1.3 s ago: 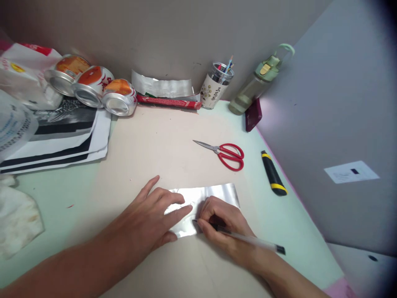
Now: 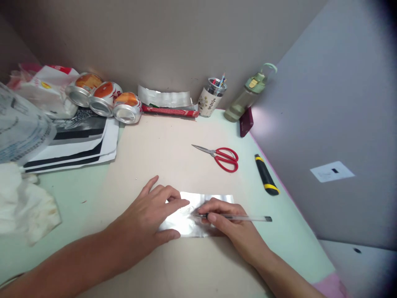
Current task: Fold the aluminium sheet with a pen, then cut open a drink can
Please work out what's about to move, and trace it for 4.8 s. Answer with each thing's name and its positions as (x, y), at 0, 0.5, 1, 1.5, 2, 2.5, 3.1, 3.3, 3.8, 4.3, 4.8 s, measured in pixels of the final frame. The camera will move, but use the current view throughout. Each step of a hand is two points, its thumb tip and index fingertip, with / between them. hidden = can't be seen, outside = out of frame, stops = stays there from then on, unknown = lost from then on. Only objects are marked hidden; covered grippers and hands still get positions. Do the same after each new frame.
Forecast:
clear ballpoint pen with black end: (234, 218) (229, 215) (225, 221) (226, 221) (228, 222) (232, 209) (221, 223) stops
right hand: (205, 213)/(198, 215) (201, 214)/(193, 216) (200, 218)/(192, 224) (199, 217)/(193, 223) (201, 217)/(195, 224) (205, 208)/(201, 214) (192, 217)/(186, 225) (191, 221)/(186, 229) stops

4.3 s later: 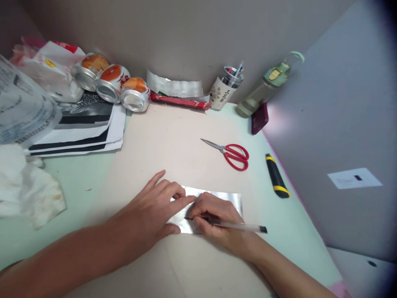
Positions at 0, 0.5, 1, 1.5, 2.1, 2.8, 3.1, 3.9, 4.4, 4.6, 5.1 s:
clear ballpoint pen with black end: (227, 224) (228, 226) (236, 209) (248, 219) (245, 210) (240, 227) (239, 229) (238, 229) (240, 229) (245, 215) (239, 228)
left hand: (173, 220)/(196, 201) (173, 221)/(195, 201) (174, 220)/(194, 200) (173, 221)/(194, 202) (200, 268)/(204, 244) (195, 268)/(200, 241) (194, 266)/(199, 242) (197, 271)/(199, 241) (194, 271)/(200, 243) (196, 278)/(204, 243) (198, 275)/(201, 244)
right hand: (198, 217)/(194, 226) (200, 216)/(196, 226) (205, 209)/(202, 215) (213, 208)/(210, 215) (216, 198)/(207, 202) (207, 214)/(209, 224) (206, 214)/(209, 225) (206, 215)/(210, 227) (206, 216)/(211, 229) (213, 209)/(218, 219) (206, 218)/(210, 228)

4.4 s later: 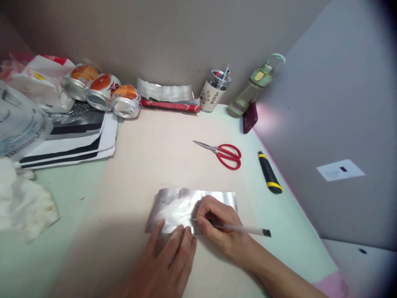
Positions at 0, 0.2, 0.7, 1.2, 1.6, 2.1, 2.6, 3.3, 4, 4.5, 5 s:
clear ballpoint pen with black end: (231, 227) (236, 213) (231, 225) (230, 228) stops
left hand: (190, 273)/(196, 244) (192, 279)/(199, 244) (194, 276)/(197, 245) (193, 277)/(198, 243) (187, 281)/(198, 245) (189, 283)/(198, 245) (193, 282)/(198, 247) (189, 287)/(199, 250) (189, 284)/(200, 248) (193, 279)/(198, 247) (195, 280)/(197, 252)
right hand: (199, 217)/(204, 229) (206, 209)/(211, 219) (200, 218)/(203, 228) (199, 220)/(203, 230) (200, 219)/(205, 230) (200, 217)/(206, 230) (199, 219)/(205, 231) (200, 220)/(207, 233) stops

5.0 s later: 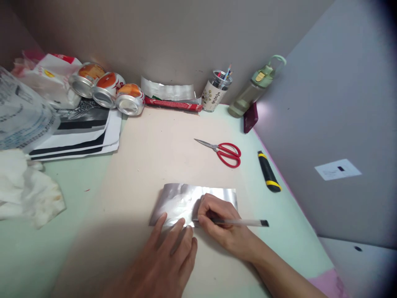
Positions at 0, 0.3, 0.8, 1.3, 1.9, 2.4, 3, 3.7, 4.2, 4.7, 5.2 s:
left hand: (195, 268)/(196, 244) (194, 268)/(197, 244) (189, 272)/(196, 245) (186, 277)/(197, 247) (189, 273)/(196, 246) (188, 276)/(197, 245) (188, 275)/(197, 246) (191, 272)/(197, 243) (192, 274)/(196, 244) (191, 271)/(196, 243) (191, 280)/(197, 246)
right hand: (200, 215)/(207, 226) (200, 218)/(206, 227) (199, 213)/(204, 223) (200, 216)/(205, 226) (198, 213)/(203, 223) (199, 211)/(204, 221) (198, 214)/(203, 223) (197, 212)/(201, 220) stops

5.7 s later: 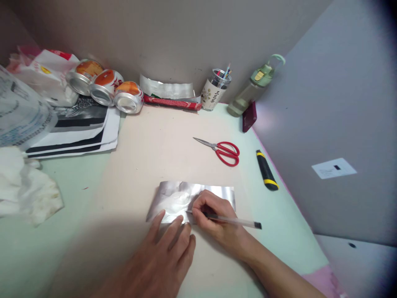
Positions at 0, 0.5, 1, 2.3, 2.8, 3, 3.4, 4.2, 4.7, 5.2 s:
clear ballpoint pen with black end: (225, 219) (224, 218) (224, 219) (236, 201) (229, 222) (228, 223) (228, 222) (236, 195) (228, 221) (223, 218)
left hand: (188, 273)/(194, 241) (189, 276)/(195, 242) (190, 276)/(195, 242) (190, 270)/(194, 242) (190, 269)/(194, 243) (190, 266)/(195, 239) (188, 274)/(195, 243) (170, 264)/(196, 240) (177, 265)/(194, 239) (189, 265)/(194, 238)
right hand: (195, 210)/(199, 219) (194, 211)/(199, 221) (194, 211)/(199, 221) (206, 200)/(212, 210) (198, 212)/(203, 222) (197, 214)/(202, 224) (198, 213)/(204, 225) (214, 189)/(216, 199) (199, 210)/(199, 217) (194, 208)/(197, 215)

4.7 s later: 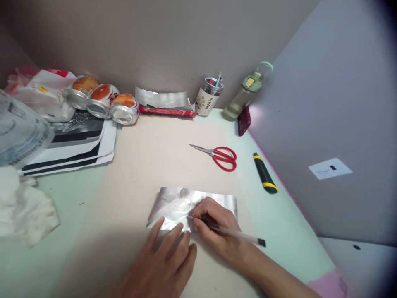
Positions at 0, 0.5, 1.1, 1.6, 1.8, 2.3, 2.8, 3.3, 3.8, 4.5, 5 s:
clear ballpoint pen with black end: (226, 230) (222, 227) (223, 228) (224, 228) (223, 228) (224, 228) (224, 227) (223, 228) (233, 202) (268, 199) (269, 215)
flat silver aluminium sheet: (192, 211) (192, 211) (192, 210) (192, 210) (192, 209) (192, 209) (192, 209) (192, 209) (190, 210) (195, 208) (210, 233)
left hand: (178, 280)/(195, 250) (190, 279)/(194, 249) (173, 280)/(196, 250) (167, 275)/(195, 249) (170, 278)/(196, 249) (177, 287)/(196, 251) (167, 280)/(199, 250) (166, 280)/(198, 253) (166, 280)/(197, 253) outside/(192, 244) (161, 269)/(174, 236)
right hand: (198, 220)/(198, 227) (193, 218)/(195, 225) (194, 220)/(196, 228) (195, 221)/(197, 229) (193, 221)/(196, 230) (195, 221)/(199, 231) (195, 223)/(199, 232) (193, 225)/(198, 233) (208, 204)/(211, 214) (253, 183)/(246, 177) (246, 214)/(234, 194)

